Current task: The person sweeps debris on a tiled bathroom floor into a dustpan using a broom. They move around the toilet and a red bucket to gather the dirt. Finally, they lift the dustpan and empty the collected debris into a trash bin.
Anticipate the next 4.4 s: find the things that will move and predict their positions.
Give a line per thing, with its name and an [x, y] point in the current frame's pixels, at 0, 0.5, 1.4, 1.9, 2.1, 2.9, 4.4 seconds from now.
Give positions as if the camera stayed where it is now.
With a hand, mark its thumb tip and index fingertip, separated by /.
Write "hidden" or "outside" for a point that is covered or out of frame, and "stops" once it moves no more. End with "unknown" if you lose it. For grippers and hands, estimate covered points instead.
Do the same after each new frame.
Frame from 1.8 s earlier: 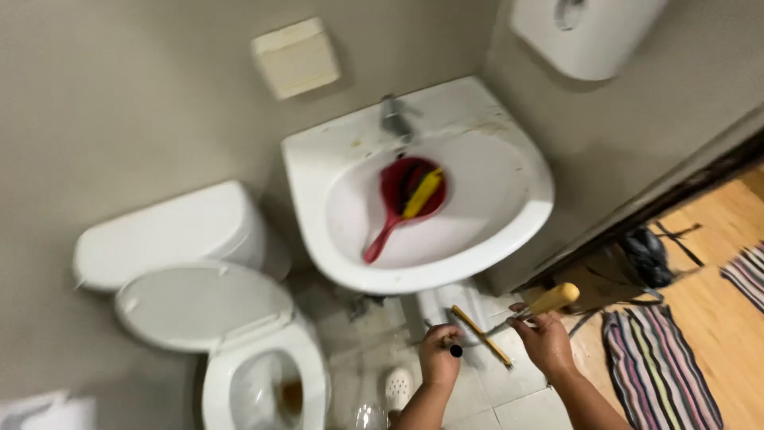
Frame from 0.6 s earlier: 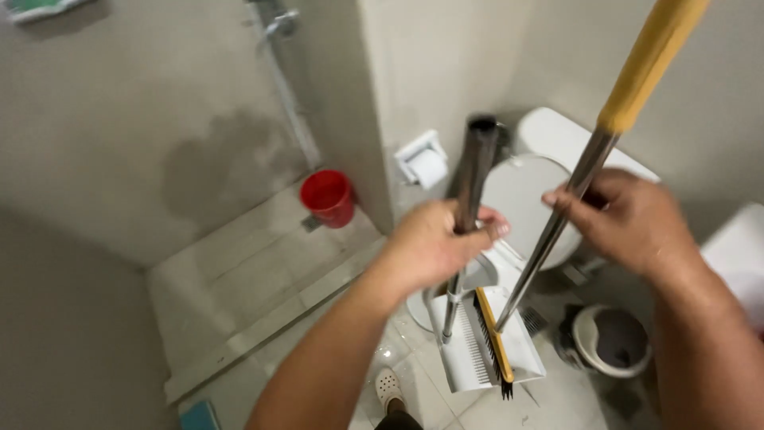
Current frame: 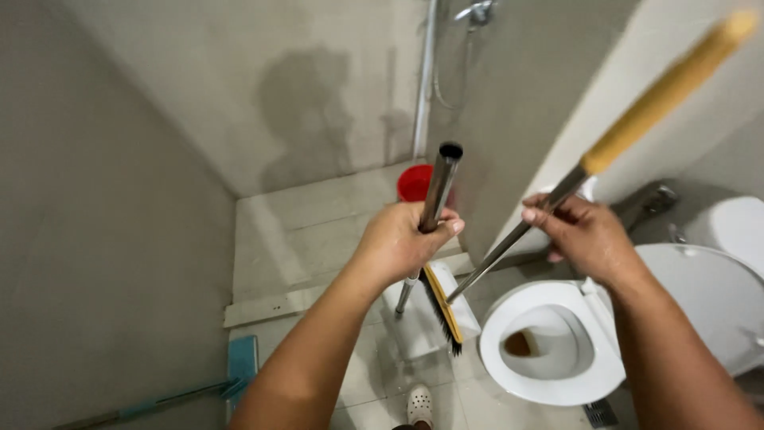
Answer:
yellow-handled broom: [511, 239] [433, 286] [447, 272] [449, 266] [457, 277] [448, 304] [468, 325]
white long-handled dustpan: [425, 313] [367, 267] [384, 285] [391, 287] [393, 291] [397, 298] [406, 300]
left hand: [461, 227]/[451, 223] [395, 263]/[394, 260] [394, 297]/[392, 293] [414, 312]/[417, 305] [409, 320]/[408, 310] [402, 330]/[401, 324] [410, 329]/[417, 332]
right hand: [527, 213]/[527, 206] [454, 292]/[448, 288] [469, 287]/[470, 292] [465, 282]/[469, 289] [478, 300]/[483, 299] [461, 328]/[465, 325] [464, 348]/[460, 351]

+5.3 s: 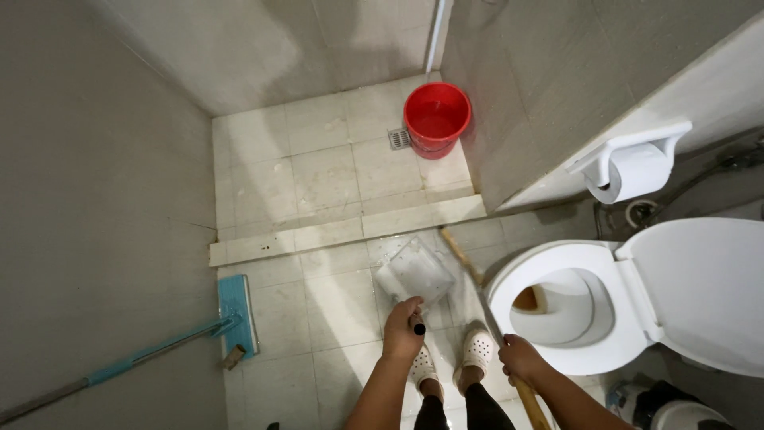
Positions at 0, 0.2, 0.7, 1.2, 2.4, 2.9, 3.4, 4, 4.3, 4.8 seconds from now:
yellow-handled broom: [488, 313] [489, 304] [474, 324] [459, 324] [403, 334] [389, 299] [397, 306] [350, 255] [370, 313] [319, 331]
white long-handled dustpan: [414, 275] [410, 279] [406, 283] [403, 288] [327, 324] [312, 338] [309, 349] [303, 360] [305, 382] [300, 406]
left hand: [416, 316]/[423, 302] [411, 318]/[419, 304] [409, 330]/[418, 313] [415, 325]/[416, 311] [324, 365]/[321, 345] [297, 397]/[284, 384] [324, 392]/[310, 381] [320, 425]/[310, 421] [342, 421]/[332, 416] outside
right hand: [503, 354]/[502, 340] [495, 340]/[494, 338] [507, 381]/[503, 362] [479, 352]/[478, 347] [435, 362]/[437, 361] [417, 316]/[418, 310] [425, 315]/[429, 314] [378, 252]/[376, 252] [401, 313]/[404, 312] [355, 315]/[352, 306]

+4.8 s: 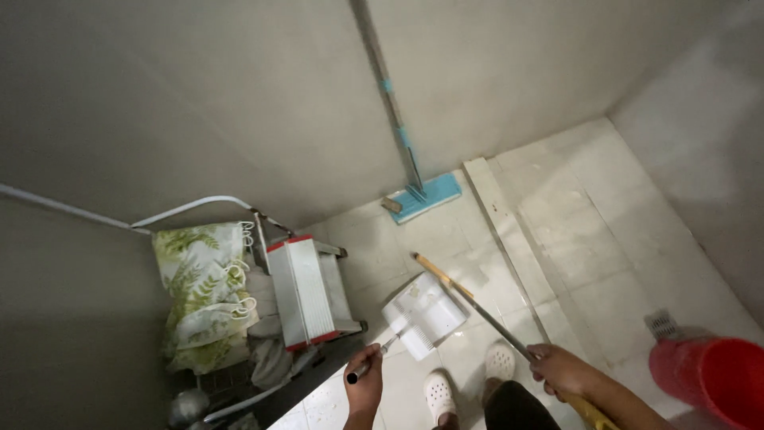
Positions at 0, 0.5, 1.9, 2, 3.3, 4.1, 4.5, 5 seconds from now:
yellow-handled broom: [494, 322] [433, 219] [435, 227] [430, 221] [467, 211] [482, 281] [454, 278] [428, 271]
white long-handled dustpan: [423, 317] [382, 290] [376, 279] [376, 279] [394, 299] [410, 331] [410, 335] [411, 342]
brown cardboard tube: [392, 205] [392, 205] [391, 277] [391, 282] [397, 304] [408, 322] [409, 322] [412, 329]
left hand: [379, 353]/[378, 348] [363, 339]/[361, 337] [391, 321]/[380, 315] [393, 322]/[382, 317] [391, 343]/[390, 336] [412, 368]/[409, 356] [407, 382]/[401, 371] [412, 395]/[409, 384]
right hand: [532, 365]/[528, 352] [458, 239]/[456, 243] [476, 230]/[467, 230] [470, 229]/[463, 231] [522, 203]/[512, 199] [528, 301]/[528, 297] [536, 284]/[514, 278] [469, 292]/[469, 294]

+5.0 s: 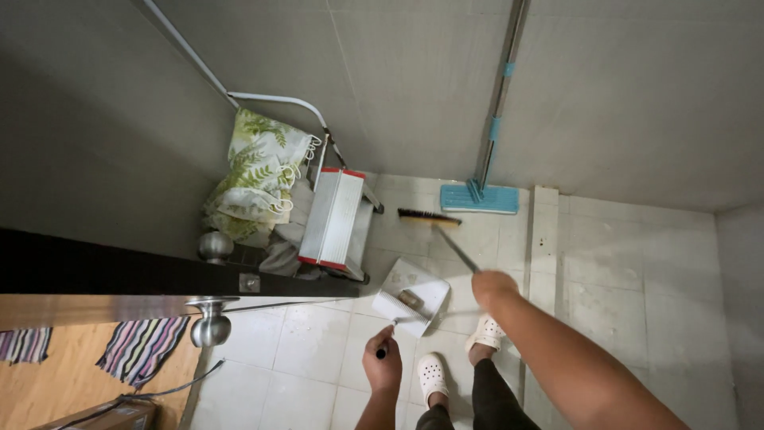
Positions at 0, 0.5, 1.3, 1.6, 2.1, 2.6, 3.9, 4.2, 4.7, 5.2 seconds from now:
yellow-handled broom: [457, 250] [489, 295] [525, 323] [507, 361] [550, 328] [491, 365] [503, 392] [568, 385] [691, 374] outside
white long-handled dustpan: [411, 297] [412, 302] [418, 345] [422, 347] [419, 348] [409, 351] [419, 376] [477, 349] [605, 306] [693, 284]
brown cardboard tube: [411, 299] [414, 303] [415, 344] [421, 351] [416, 352] [408, 350] [418, 374] [478, 346] [606, 305] [693, 284]
left hand: [389, 339]/[390, 330] [387, 327]/[391, 318] [405, 371]/[411, 359] [425, 378]/[429, 365] [407, 374]/[413, 362] [377, 372]/[381, 361] [382, 400]/[386, 393] [425, 373]/[429, 367] [535, 322]/[541, 318] [613, 264]/[617, 260]
right hand: [484, 285]/[483, 288] [565, 339]/[551, 324] [568, 377]/[560, 371] [573, 416]/[558, 399] [598, 383]/[590, 374] [562, 417]/[543, 391] outside/[556, 426] outside/[641, 429] outside outside

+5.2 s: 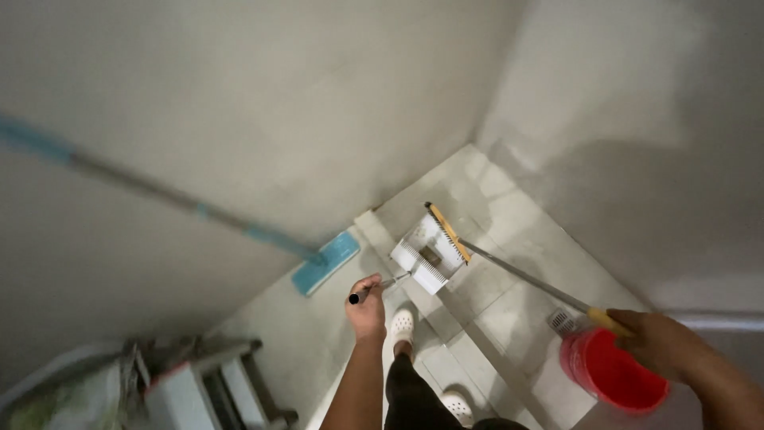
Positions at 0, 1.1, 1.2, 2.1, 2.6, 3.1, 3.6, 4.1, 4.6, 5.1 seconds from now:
yellow-handled broom: [521, 275] [578, 304] [566, 306] [586, 370] [504, 330] [561, 334] [500, 280] [533, 289] [514, 277] [494, 297]
white long-handled dustpan: [430, 254] [499, 221] [503, 221] [500, 208] [488, 214] [490, 208] [485, 210] [485, 204] [485, 204] [487, 196]
brown cardboard tube: [430, 254] [494, 219] [498, 220] [497, 206] [485, 213] [487, 207] [482, 207] [483, 202] [482, 201] [481, 196]
left hand: [378, 284]/[377, 280] [478, 217]/[483, 214] [484, 218]/[488, 217] [473, 184]/[479, 185] [462, 198]/[467, 198] [461, 184]/[465, 183] [471, 201]/[474, 202] [469, 185]/[478, 182] [472, 187]/[480, 183] [482, 188]/[484, 187]
right hand: [619, 344]/[609, 315] [585, 346]/[585, 347] [565, 342]/[566, 340] outside/[577, 426] [476, 367]/[489, 361] [529, 382]/[540, 379] [481, 316]/[484, 318] [511, 329]/[514, 323] [503, 343]/[511, 332] [468, 328]/[470, 330]

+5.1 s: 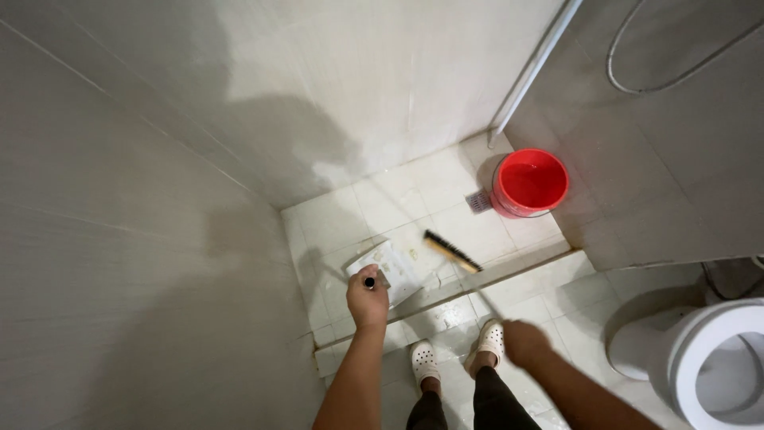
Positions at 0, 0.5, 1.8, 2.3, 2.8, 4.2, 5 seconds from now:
yellow-handled broom: [481, 295] [478, 284] [472, 307] [461, 297] [441, 317] [476, 203] [470, 178]
white long-handled dustpan: [384, 274] [383, 283] [377, 290] [374, 295] [375, 294] [404, 214] [407, 209]
brown cardboard tube: [382, 279] [383, 289] [375, 292] [371, 297] [372, 297] [403, 217] [406, 211]
left hand: [374, 275]/[373, 272] [374, 290]/[374, 281] [363, 304]/[366, 300] [359, 314]/[362, 309] [362, 307]/[363, 304] [384, 223]/[384, 219] [391, 222]/[388, 220]
right hand: [510, 338]/[509, 333] [554, 340]/[547, 321] [513, 361]/[504, 344] [528, 357]/[531, 343] [490, 374]/[497, 361] [495, 229]/[496, 233] [499, 200]/[502, 206]

